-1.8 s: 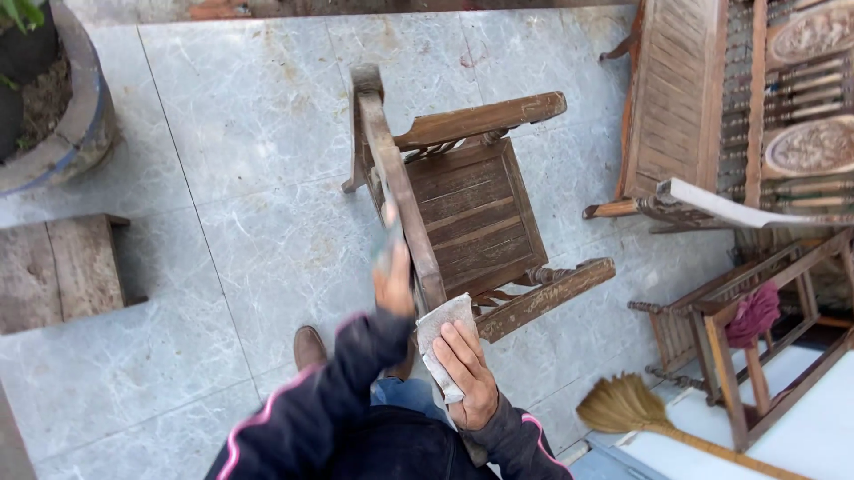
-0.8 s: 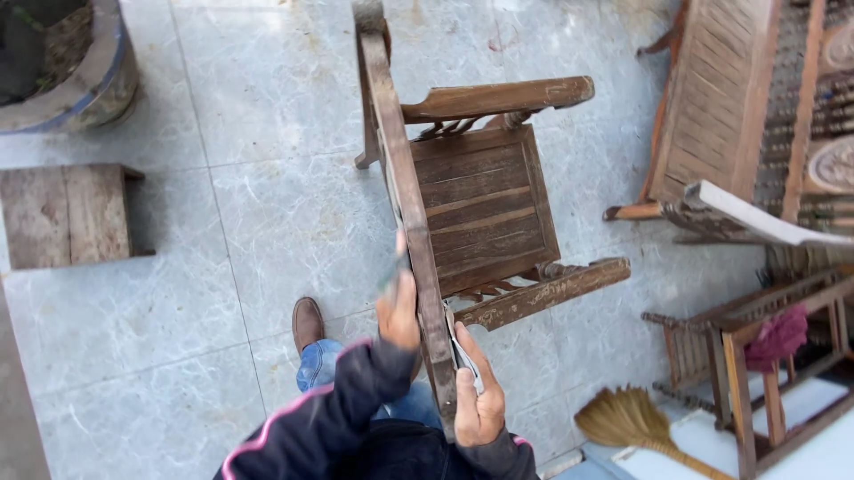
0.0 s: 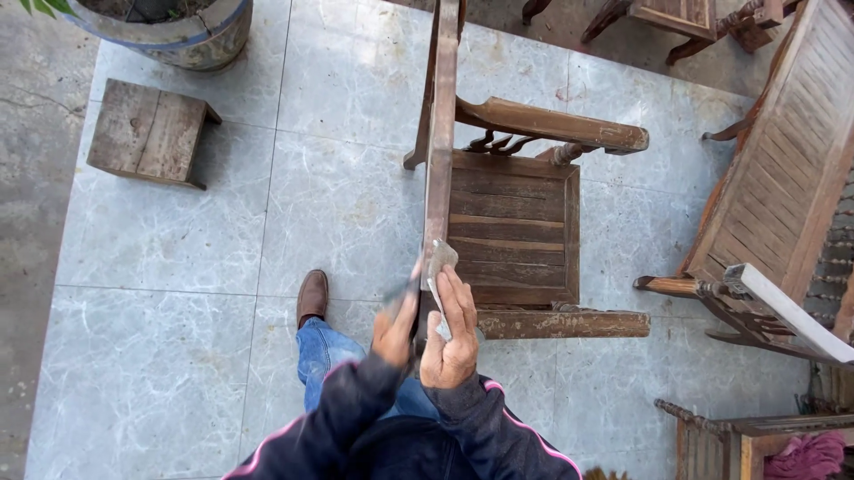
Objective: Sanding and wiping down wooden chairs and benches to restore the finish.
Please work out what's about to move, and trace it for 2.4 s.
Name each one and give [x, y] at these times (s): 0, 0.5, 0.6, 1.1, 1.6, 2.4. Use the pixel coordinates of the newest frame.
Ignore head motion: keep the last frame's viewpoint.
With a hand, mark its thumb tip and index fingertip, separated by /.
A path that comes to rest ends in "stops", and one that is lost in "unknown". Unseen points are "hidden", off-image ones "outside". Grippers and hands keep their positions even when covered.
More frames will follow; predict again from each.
folded gray-blue sandpaper: [402, 289] [425, 249] [428, 243] [431, 243] [419, 266] [442, 120]
folded pale gray sandpaper: [439, 277] [463, 291] [464, 292] [466, 281] [467, 261] [485, 261]
left hand: [410, 297]/[422, 268] [432, 257]/[442, 236] [432, 254]/[443, 231] [435, 251]/[445, 221] [423, 265]/[435, 240] [445, 132]/[462, 128]
right hand: [436, 313]/[443, 275] [454, 314]/[462, 280] [457, 313]/[466, 280] [459, 301]/[471, 268] [462, 288]/[471, 253] [473, 289]/[488, 262]

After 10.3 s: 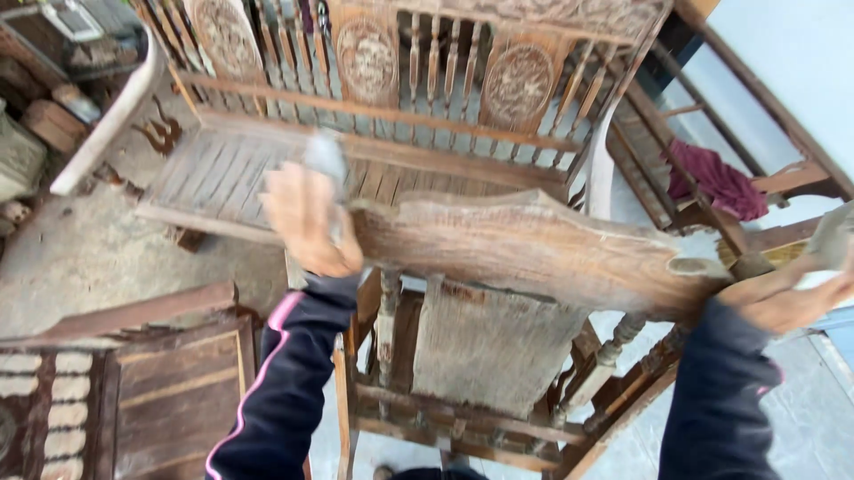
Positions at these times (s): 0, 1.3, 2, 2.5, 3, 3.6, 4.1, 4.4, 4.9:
folded gray-blue sandpaper: [324, 167] [395, 196] [383, 194] [385, 252] [561, 258] [484, 252] [460, 249] [457, 265] [444, 263]
folded pale gray sandpaper: [830, 243] [496, 242] [609, 257] [594, 254] [673, 274] [677, 272] [659, 262] [536, 201] [502, 225]
left hand: [336, 207]/[316, 173] [389, 225]/[397, 192] [380, 221]/[383, 189] [382, 278]/[380, 249] [534, 268]/[561, 250] [477, 264]/[491, 242] [456, 267]/[451, 239] [460, 281]/[455, 251] [453, 277]/[438, 239]
right hand: [799, 275]/[844, 278] [473, 267]/[488, 234] [572, 273]/[597, 247] [561, 271]/[570, 248] [617, 306]/[656, 270] [623, 298]/[659, 264] [618, 293]/[638, 258] [545, 238]/[520, 205] [507, 253]/[479, 228]

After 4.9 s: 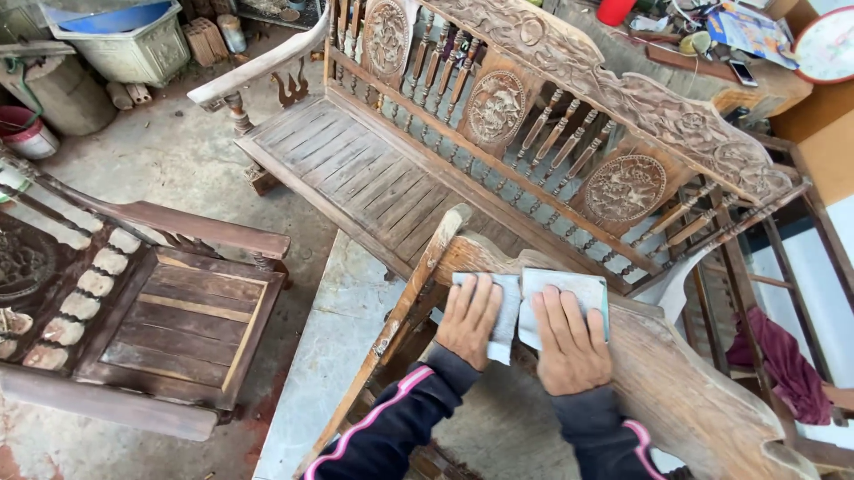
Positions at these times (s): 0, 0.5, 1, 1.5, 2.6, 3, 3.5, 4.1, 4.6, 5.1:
folded gray-blue sandpaper: [490, 309] [454, 227] [443, 265] [445, 297] [468, 229] [466, 230] [462, 227] [429, 278] [430, 278] [435, 256]
folded pale gray sandpaper: [563, 304] [611, 309] [625, 289] [625, 287] [625, 291] [620, 289] [621, 288] stops
left hand: [491, 325]/[495, 286] [449, 242]/[451, 218] [443, 285]/[441, 249] [455, 338]/[457, 281] [489, 260]/[480, 209] [482, 268]/[476, 215] [478, 264]/[468, 209] [440, 313]/[441, 260] [442, 306]/[440, 258] [454, 282]/[444, 229]
right hand: [554, 331]/[541, 296] [582, 329]/[595, 295] [582, 314]/[607, 281] [579, 315]/[613, 281] [583, 312]/[606, 282] [577, 313]/[600, 282] stops

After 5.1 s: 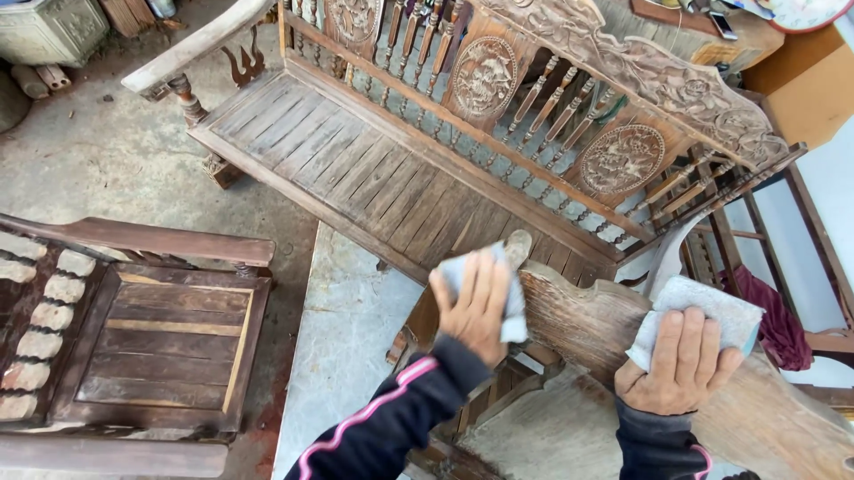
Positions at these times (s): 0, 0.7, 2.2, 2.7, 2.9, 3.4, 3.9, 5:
folded gray-blue sandpaper: [484, 289] [469, 307] [317, 402] outside outside outside outside outside
folded pale gray sandpaper: [697, 321] [693, 318] hidden outside outside outside outside outside
left hand: [505, 315]/[497, 261] [483, 342]/[482, 293] [301, 415]/[321, 380] outside outside outside outside outside

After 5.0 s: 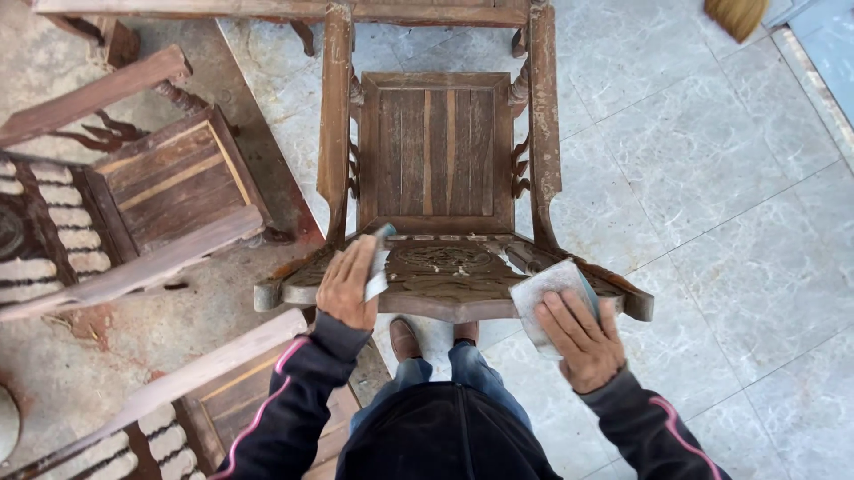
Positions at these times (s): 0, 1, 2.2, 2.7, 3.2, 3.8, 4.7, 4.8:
folded gray-blue sandpaper: [376, 261] [438, 295] [408, 299] [405, 301] [405, 297] [401, 296] stops
folded pale gray sandpaper: [554, 303] [499, 281] [570, 298] [506, 296] [500, 295] [535, 303] [572, 294] [517, 289]
left hand: [377, 275]/[368, 234] [436, 333]/[433, 283] [439, 310]/[414, 279] [438, 312]/[411, 280] [436, 312]/[409, 277] stops
right hand: [546, 323]/[525, 305] [505, 323]/[494, 292] [586, 314]/[547, 310] [536, 312]/[500, 308] [532, 308]/[495, 307] [550, 316]/[513, 314] [590, 302]/[551, 298] [548, 302]/[512, 298]

